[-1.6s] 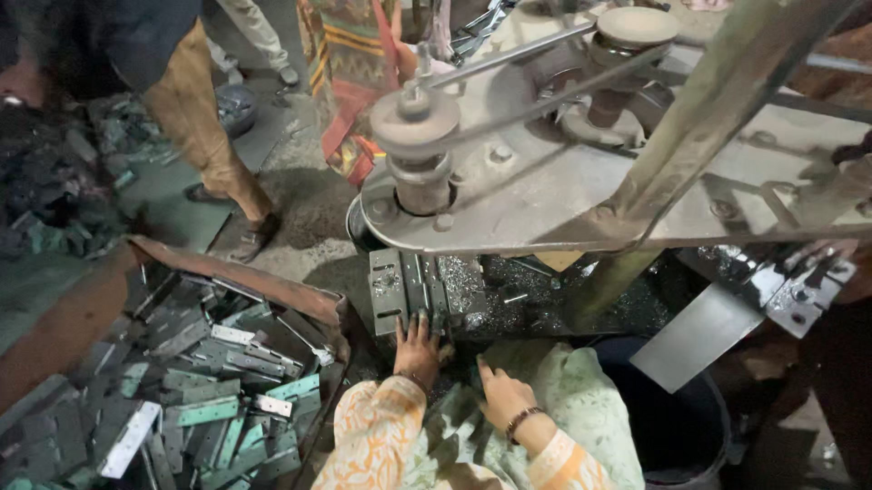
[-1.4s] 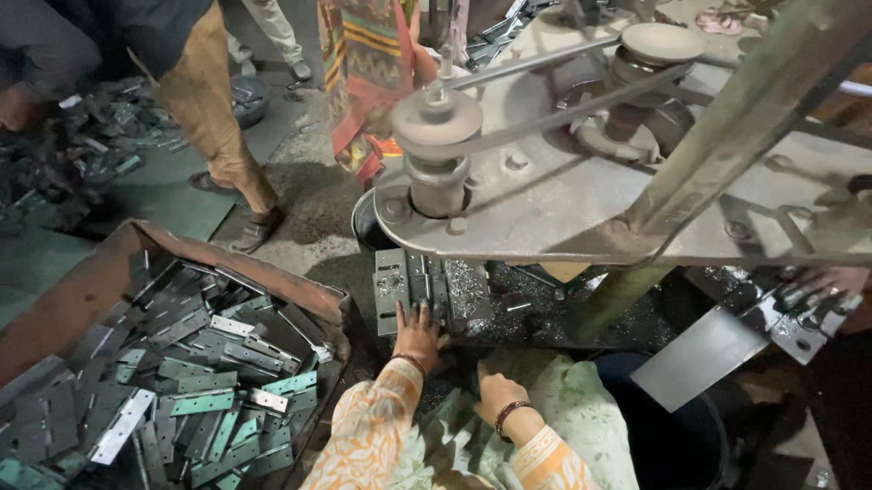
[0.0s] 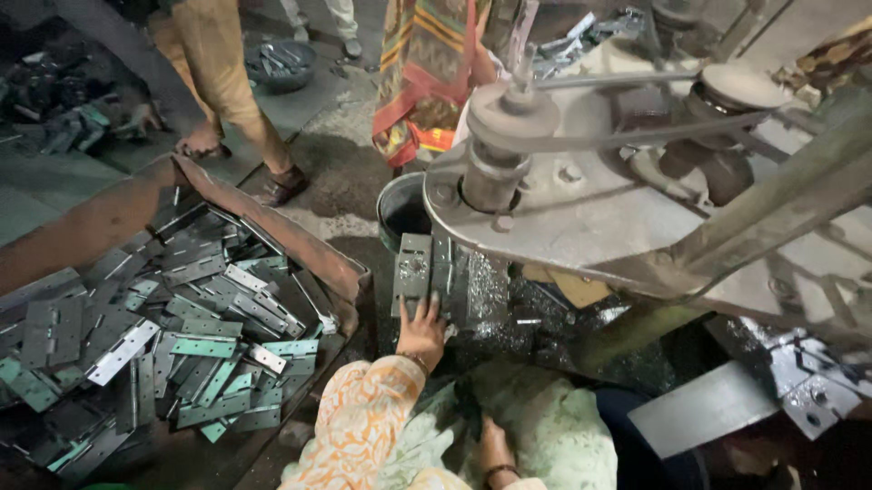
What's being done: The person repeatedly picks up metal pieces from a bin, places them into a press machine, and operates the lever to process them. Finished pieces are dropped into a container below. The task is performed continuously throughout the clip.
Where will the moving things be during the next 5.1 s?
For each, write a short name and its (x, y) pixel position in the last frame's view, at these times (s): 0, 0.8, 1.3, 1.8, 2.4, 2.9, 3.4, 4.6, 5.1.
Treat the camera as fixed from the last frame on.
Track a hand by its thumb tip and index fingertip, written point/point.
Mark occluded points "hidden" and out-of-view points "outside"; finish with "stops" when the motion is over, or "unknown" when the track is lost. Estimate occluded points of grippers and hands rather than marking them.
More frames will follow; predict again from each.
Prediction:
steel butt hinge: (448, 276) (443, 281) (447, 274) (446, 263) (445, 271) (448, 310) (471, 312) (454, 294) (451, 289)
dark machine lever handle: (469, 407) (470, 409) (467, 413) (470, 412) (471, 411) (480, 407) (499, 425) (479, 413) (482, 406)
left hand: (441, 334)/(442, 319) (437, 315)/(433, 307) (438, 302)/(436, 293) (439, 279)/(439, 272) (433, 305)/(434, 294) (435, 351)/(434, 340) (436, 311)/(435, 303) (443, 336)/(441, 325) (443, 331)/(439, 320)
right hand: (469, 424)/(480, 400) (477, 434)/(486, 413) (465, 439)/(475, 417) (471, 439)/(486, 418) (477, 445)/(487, 418) (484, 431)/(498, 411) (498, 332)/(502, 324) (482, 442)/(494, 416) (492, 434)/(498, 411)

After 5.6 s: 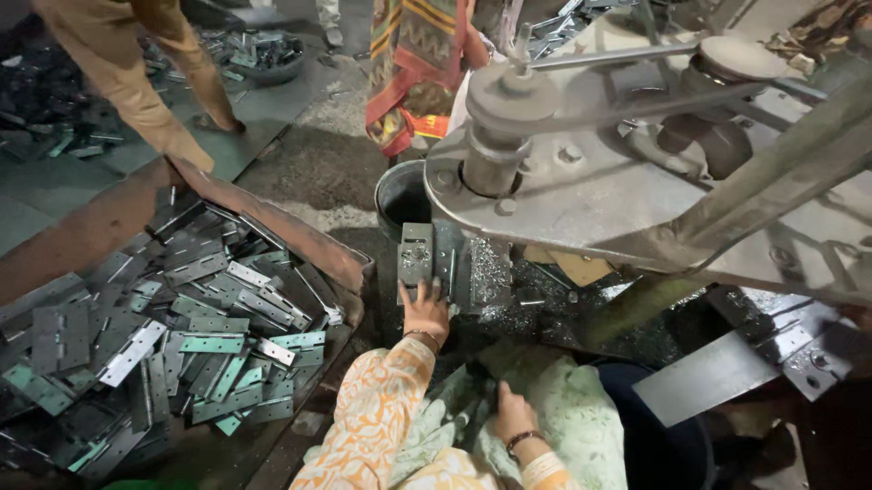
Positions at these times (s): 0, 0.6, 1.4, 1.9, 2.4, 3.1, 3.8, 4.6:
steel butt hinge: (451, 269) (451, 258) (447, 248) (453, 238) hidden hidden hidden hidden
steel butt hinge: (214, 336) (214, 336) (214, 336) (214, 336) (214, 336) (201, 342) (352, 292) (454, 256)
left hand: (444, 309)/(442, 302) (445, 297)/(443, 287) (439, 278)/(439, 264) (445, 266)/(444, 256) (349, 318)/(339, 313) (248, 323)/(241, 321) (352, 306)/(352, 294) (458, 310)/(453, 294)
right hand: (493, 411)/(501, 388) (489, 412)/(496, 391) (483, 416)/(494, 389) (479, 410)/(492, 392) (498, 402)/(505, 368) (483, 394)/(497, 358) (492, 407)/(501, 380) (495, 402)/(505, 380)

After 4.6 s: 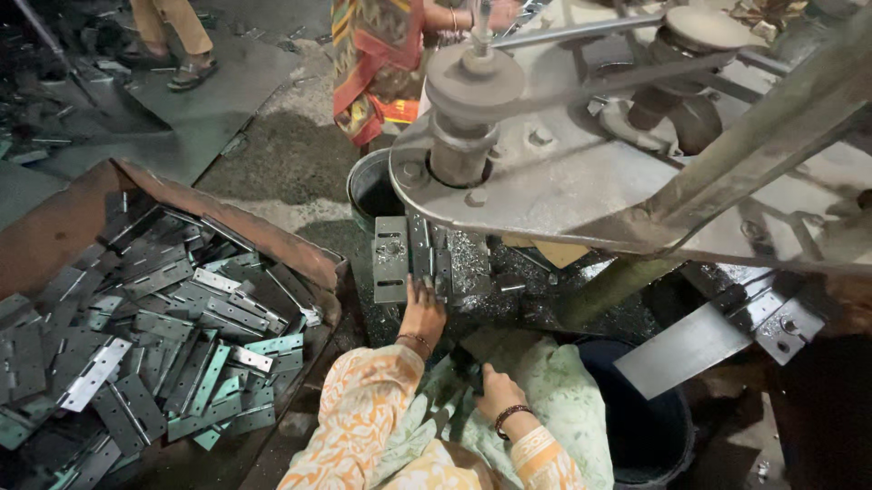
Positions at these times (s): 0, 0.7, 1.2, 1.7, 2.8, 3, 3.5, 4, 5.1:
steel butt hinge: (429, 253) (429, 251) (424, 249) (423, 249) (428, 238) (429, 235) (430, 280) (438, 304) (439, 287)
left hand: (437, 307)/(432, 290) (444, 309)/(437, 291) (427, 296)/(420, 293) (421, 286)/(421, 276) (420, 254)/(422, 244) (421, 250)/(421, 239) (431, 320)/(424, 305) (424, 319)/(424, 311) (446, 327)/(430, 307)
right hand: (478, 396)/(487, 374) (475, 408)/(484, 382) (471, 409)/(480, 387) (477, 400)/(485, 375) (460, 397)/(471, 373) (460, 399)/(473, 374) (478, 403)/(487, 379) (480, 376)/(495, 363) (459, 338)/(453, 316)

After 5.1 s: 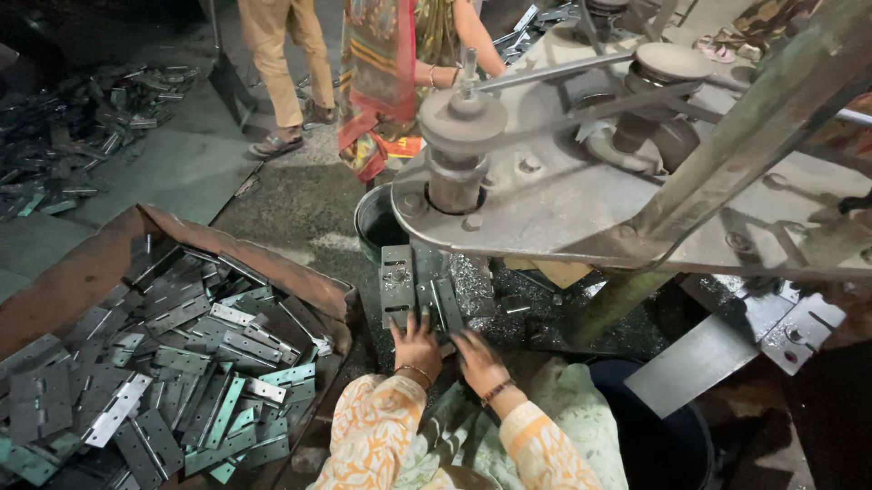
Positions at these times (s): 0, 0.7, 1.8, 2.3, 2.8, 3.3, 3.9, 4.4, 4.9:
steel butt hinge: (439, 306) (430, 288) (427, 281) (425, 277) (427, 270) (422, 274) (428, 264) (427, 261) hidden
left hand: (448, 346)/(431, 327) (430, 334)/(423, 316) (424, 328)/(424, 310) (422, 316)/(419, 306) (423, 297)/(425, 285) (421, 308)/(418, 303) (422, 307)/(421, 292) (423, 301)/(423, 289) (323, 362)/(314, 354)
right hand: (462, 356)/(454, 334) (481, 428)/(487, 405) (482, 423)/(489, 398) (465, 424)/(473, 406) (474, 431)/(487, 405) (480, 430)/(489, 405) (483, 421)/(491, 399) (465, 421)/(476, 403) (480, 419)/(488, 387)

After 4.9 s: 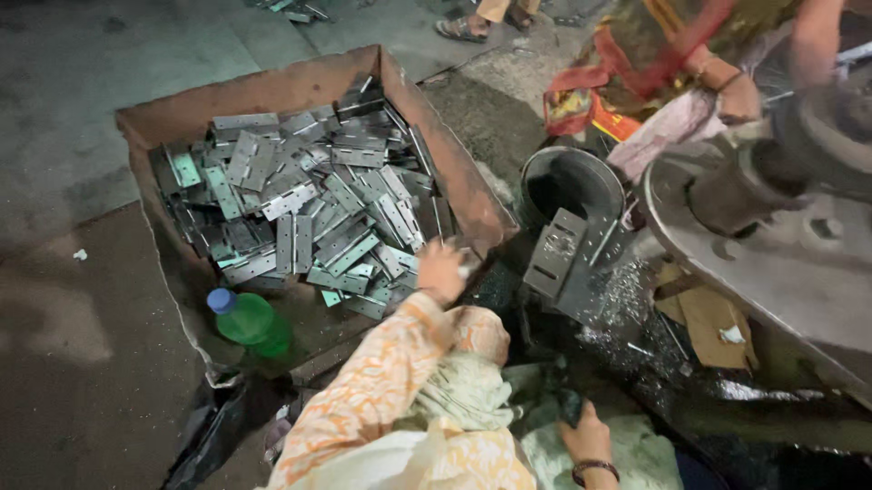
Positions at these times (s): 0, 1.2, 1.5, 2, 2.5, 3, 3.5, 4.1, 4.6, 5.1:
steel butt hinge: hidden (382, 263) (442, 257) (591, 292) (600, 270) (604, 266) (607, 261) (598, 267) (597, 264) (597, 258)
dark machine lever handle: (568, 403) (570, 415) (579, 414) (581, 409) (579, 385) (566, 397) (566, 391) (558, 398) (555, 399) (563, 390)
left hand: (462, 272)/(457, 261) (386, 271)/(374, 249) (449, 248)/(445, 230) (580, 335)/(578, 318) (577, 330)/(572, 315) (580, 319)/(575, 309) (570, 310)/(573, 295) (581, 302)/(578, 285) (581, 303)/(575, 286) (579, 287)/(576, 279)
right hand: (558, 418)/(582, 398) (563, 420)/(580, 414) (570, 423)/(585, 411) (573, 427)/(581, 412) (573, 413)/(594, 396) (564, 427)/(579, 408) (559, 424)/(586, 402) (554, 427)/(574, 415) (547, 424)/(565, 414) (556, 421)/(576, 408)

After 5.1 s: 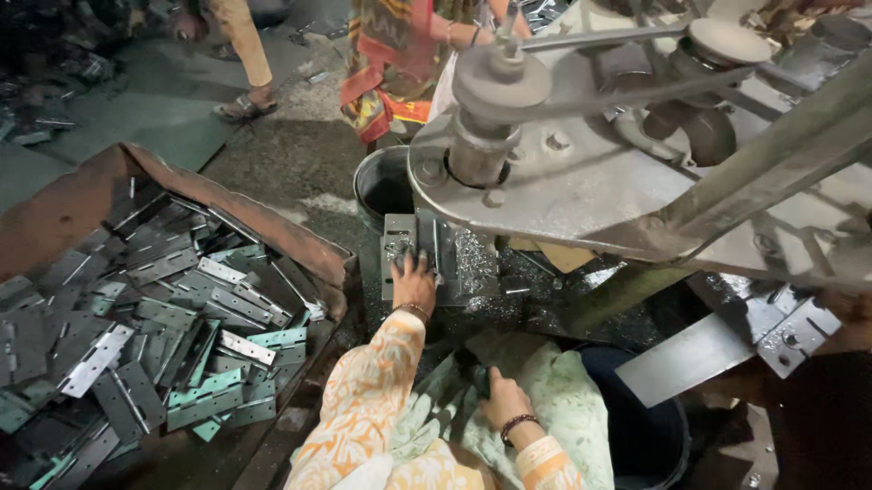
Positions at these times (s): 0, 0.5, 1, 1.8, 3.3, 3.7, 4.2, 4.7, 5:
steel butt hinge: (435, 246) (442, 241) (434, 233) (446, 268) (449, 274) (449, 267) (447, 263) (446, 259) (439, 251)
left hand: (434, 280)/(430, 273) (437, 274)/(435, 266) (425, 255)/(424, 247) (446, 310)/(437, 287) (453, 316)/(439, 297) (440, 309)/(439, 293) (439, 312)/(436, 293) (439, 301)/(435, 287) (437, 288)/(431, 279)
right hand: (483, 404)/(492, 380) (469, 408)/(484, 390) (466, 402)/(481, 379) (493, 397)/(502, 374) (467, 336)/(464, 304) (488, 407)/(497, 383) (491, 402)/(499, 376) (485, 401)/(492, 373) (486, 404)/(492, 377)

